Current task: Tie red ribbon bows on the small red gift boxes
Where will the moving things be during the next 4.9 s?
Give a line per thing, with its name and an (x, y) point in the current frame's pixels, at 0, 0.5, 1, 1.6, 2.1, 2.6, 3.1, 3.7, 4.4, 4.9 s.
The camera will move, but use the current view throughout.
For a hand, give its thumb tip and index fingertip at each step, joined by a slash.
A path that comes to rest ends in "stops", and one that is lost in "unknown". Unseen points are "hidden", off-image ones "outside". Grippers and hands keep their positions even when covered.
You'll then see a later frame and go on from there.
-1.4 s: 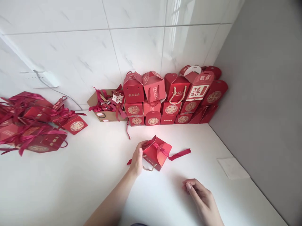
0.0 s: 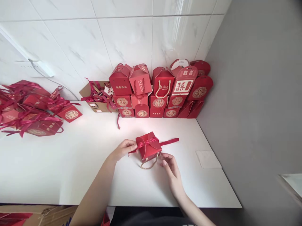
small red gift box with rope handles: (149, 146) (148, 145) (146, 144) (145, 144) (142, 145) (138, 142) stops
red satin ribbon: (148, 142) (148, 140) (147, 139) (145, 138) (143, 135) (135, 103) (136, 101) (146, 116) (132, 112) (133, 132)
left hand: (138, 144)/(136, 151) (133, 151)/(140, 149) (142, 137)/(139, 128) (132, 137)/(134, 136) (131, 118)/(133, 115) (142, 113)/(146, 117) (145, 117)/(151, 120) (150, 121)/(160, 124) (136, 110)/(146, 112) (122, 103)/(130, 102)
right hand: (165, 161)/(161, 157) (162, 156)/(159, 145) (151, 154)/(153, 139) (160, 149)/(160, 137) (152, 140)/(156, 119) (139, 125)/(140, 101) (136, 130)/(137, 100) (156, 115)/(154, 117) (155, 124)/(152, 126) (154, 161)/(152, 167)

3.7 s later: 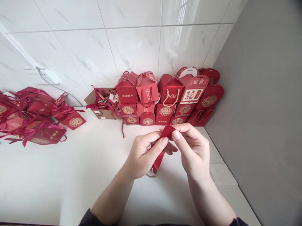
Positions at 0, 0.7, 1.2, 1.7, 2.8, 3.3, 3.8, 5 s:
small red gift box with rope handles: (156, 164) (156, 164) (156, 164) (156, 164) (152, 160) (153, 160) (151, 159) (152, 163)
red satin ribbon: (165, 135) (149, 131) (146, 146) (148, 149) (153, 127) (151, 127) (149, 126) (159, 135)
left hand: (168, 139)/(178, 142) (151, 126)/(161, 127) (135, 117)/(142, 115) (116, 110)/(121, 108) (150, 125)/(161, 121) (151, 125)/(162, 121) (150, 123)/(161, 122) (164, 134)/(169, 151)
right hand: (175, 133)/(171, 134) (170, 140)/(166, 141) (166, 177)/(163, 183) (186, 180)/(183, 181) (155, 129)/(158, 146) (153, 133)/(155, 145) (153, 135)/(154, 142) (165, 128)/(166, 133)

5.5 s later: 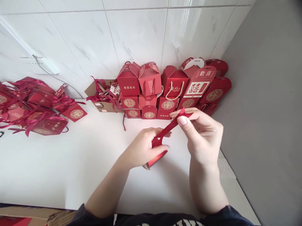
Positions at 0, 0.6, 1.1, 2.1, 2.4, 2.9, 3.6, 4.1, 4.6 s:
red satin ribbon: (170, 126) (162, 134) (154, 137) (154, 136) (154, 137) (156, 135) stops
left hand: (168, 146)/(170, 138) (160, 154)/(160, 136) (159, 156)/(152, 145) (156, 148)/(154, 149) (154, 146)/(155, 148) (155, 145)/(157, 145) (159, 153)/(157, 152) (158, 158)/(158, 150) (159, 153)/(158, 153)
right hand: (178, 118)/(178, 126) (169, 116)/(172, 124) (154, 119)/(160, 127) (154, 123)/(158, 130) (156, 121)/(160, 129) (161, 117)/(164, 125) (166, 108)/(168, 118) (167, 110)/(169, 119) (165, 111)/(168, 121)

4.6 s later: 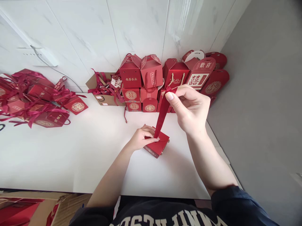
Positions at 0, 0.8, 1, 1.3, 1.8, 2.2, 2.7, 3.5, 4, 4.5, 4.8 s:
red satin ribbon: (162, 116) (154, 127) (155, 128) (157, 130) (157, 130) (158, 131) (157, 135) (153, 143) (161, 138) (146, 143) (143, 145)
right hand: (168, 93)/(171, 104) (158, 107)/(154, 102) (164, 120)/(161, 127) (162, 128)/(162, 136) (159, 131)/(158, 135) (165, 130)/(163, 132) (151, 150)/(147, 149) (162, 141)/(157, 138) (170, 131)/(168, 131) (147, 147)/(141, 146) (145, 148)/(140, 149)

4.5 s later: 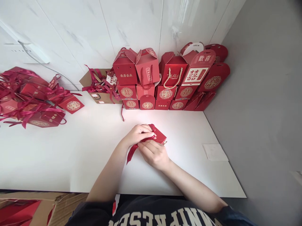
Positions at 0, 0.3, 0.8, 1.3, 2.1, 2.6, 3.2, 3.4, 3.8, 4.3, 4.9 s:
small red gift box with rope handles: (156, 137) (156, 137) (153, 143) (153, 144) (152, 145) (150, 144) (150, 144) (150, 144) (150, 140) stops
red satin ribbon: (142, 143) (139, 145) (149, 136) (150, 135) (147, 139) (151, 142) (152, 142) (157, 148) (152, 146) (148, 140) (149, 140)
left hand: (155, 134)/(154, 140) (156, 138)/(153, 142) (155, 137)/(151, 142) (152, 143)/(149, 144) (151, 144)/(149, 144) (149, 141)/(148, 143) (152, 141)/(152, 142) (152, 139)/(151, 140) (147, 136)/(149, 138) stops
right hand: (143, 146)/(136, 146) (141, 147)/(136, 149) (154, 130)/(156, 136) (156, 129)/(153, 132) (152, 132)/(152, 128) (159, 145)/(156, 144) (158, 145)/(154, 145) (163, 148)/(159, 150) (164, 144)/(162, 147) (153, 132)/(150, 132) (157, 134)/(153, 131)

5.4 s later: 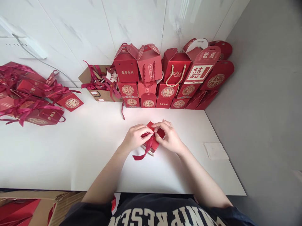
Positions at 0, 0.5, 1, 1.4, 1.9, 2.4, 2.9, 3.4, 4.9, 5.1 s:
left hand: (151, 133)/(152, 135) (152, 134)/(153, 136) (152, 134)/(153, 135) (152, 134)/(153, 135) (152, 134)/(153, 135) (152, 134)/(152, 135) (152, 134)/(153, 135) (152, 134)/(153, 136) (147, 135)/(147, 133) (147, 138)/(143, 137)
right hand: (158, 134)/(154, 127) (161, 133)/(156, 125) (160, 135)/(154, 123) (159, 135)/(154, 124) (161, 136)/(155, 126) (160, 135)/(156, 128) (161, 132)/(156, 127) (164, 129)/(157, 127) (162, 128)/(161, 129) (163, 129)/(162, 129)

